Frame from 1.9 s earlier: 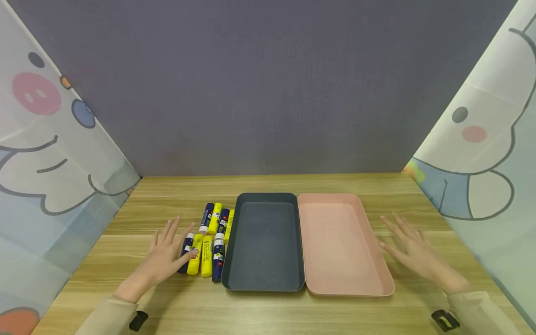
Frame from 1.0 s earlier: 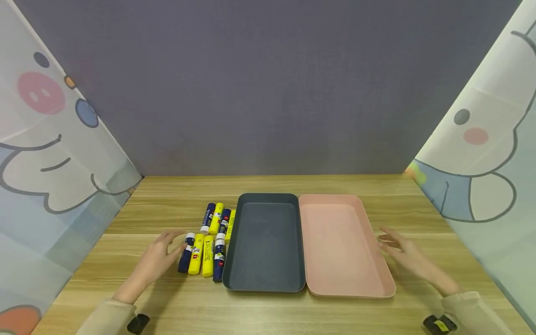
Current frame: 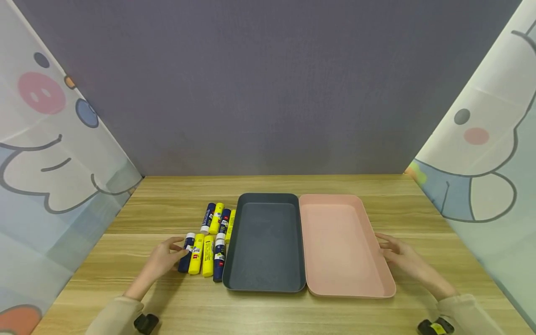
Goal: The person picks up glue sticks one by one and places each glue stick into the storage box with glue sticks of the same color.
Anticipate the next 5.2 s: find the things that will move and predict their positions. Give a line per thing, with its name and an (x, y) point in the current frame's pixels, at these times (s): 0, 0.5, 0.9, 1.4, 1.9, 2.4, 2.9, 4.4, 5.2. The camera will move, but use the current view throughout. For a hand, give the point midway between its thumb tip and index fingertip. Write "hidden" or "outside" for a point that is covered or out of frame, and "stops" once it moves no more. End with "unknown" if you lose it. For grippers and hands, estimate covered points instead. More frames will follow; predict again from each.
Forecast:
navy glue stick with white end: (187, 252) (186, 253) (186, 253) (186, 251) (186, 248) (193, 240) (209, 232) (259, 212) (278, 215)
left hand: (179, 250) (181, 251) (180, 251) (178, 251) (179, 247) (187, 240) (203, 231) (255, 209) (276, 212)

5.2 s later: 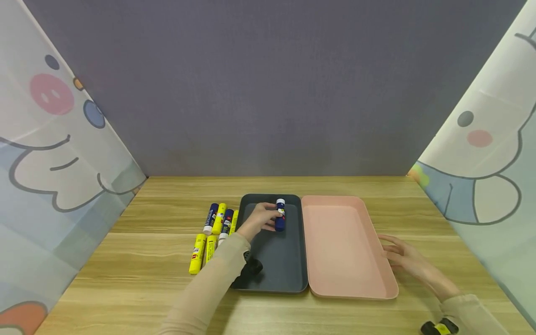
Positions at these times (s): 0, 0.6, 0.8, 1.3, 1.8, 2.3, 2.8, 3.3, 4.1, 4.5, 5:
navy glue stick with white end: (281, 215) (283, 217) (284, 218) (289, 219) (295, 219) stops
left hand: (278, 213) (282, 215) (282, 216) (283, 216) (283, 213) (284, 210) (277, 211) (259, 214) (218, 221) (205, 231) (200, 241)

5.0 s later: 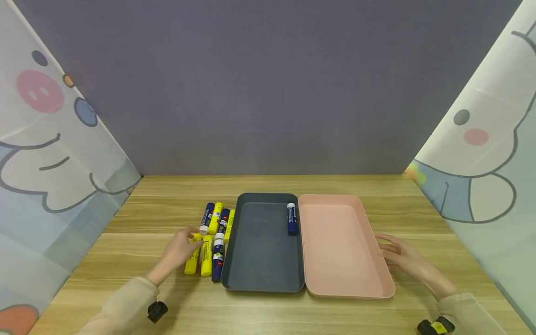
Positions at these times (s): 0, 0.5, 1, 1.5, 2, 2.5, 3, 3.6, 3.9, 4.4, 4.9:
yellow glue stick: (193, 255) (193, 255) (192, 254) (191, 253) (192, 254) (192, 249) (196, 239) (209, 231) (220, 227) (233, 220) (247, 214)
left hand: (195, 241) (190, 246) (187, 249) (187, 249) (186, 249) (186, 243) (191, 233) (204, 225) (214, 221) (230, 213) (246, 207)

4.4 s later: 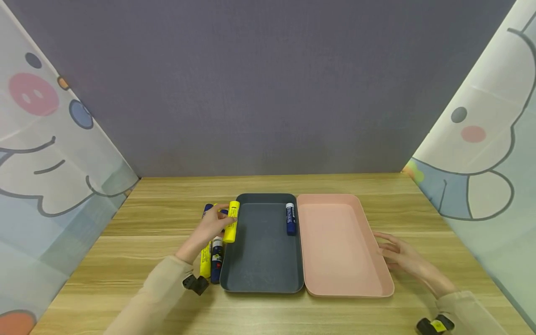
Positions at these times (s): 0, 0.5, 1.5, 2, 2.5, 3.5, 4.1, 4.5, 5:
yellow glue stick: (231, 221) (246, 215) (280, 212) (295, 214) (309, 215) (318, 223) (316, 226) (305, 225) (305, 225)
left hand: (229, 214) (245, 207) (280, 205) (297, 207) (312, 207) (323, 221) (320, 225) (318, 221) (319, 216)

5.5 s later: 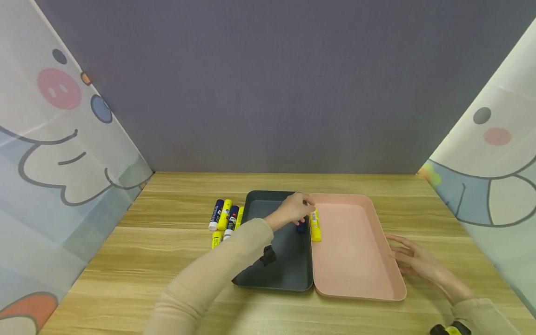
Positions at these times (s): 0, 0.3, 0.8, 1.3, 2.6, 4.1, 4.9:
left hand: (317, 209) (304, 207) (283, 207) (262, 206) (218, 204) (211, 212) (210, 212)

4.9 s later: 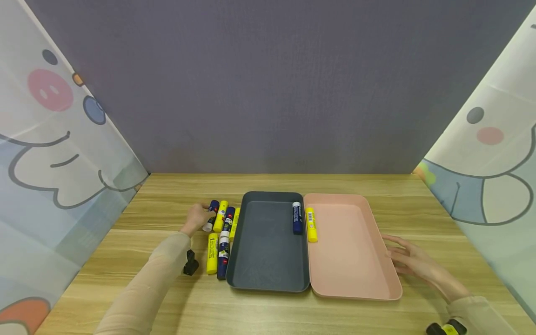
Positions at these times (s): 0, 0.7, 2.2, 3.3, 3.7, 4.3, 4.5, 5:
navy glue stick with white end: (210, 216) (215, 209) (250, 202) (276, 210) (281, 212) (283, 217) stops
left hand: (206, 213) (211, 205) (248, 198) (276, 207) (281, 210) (283, 214) stops

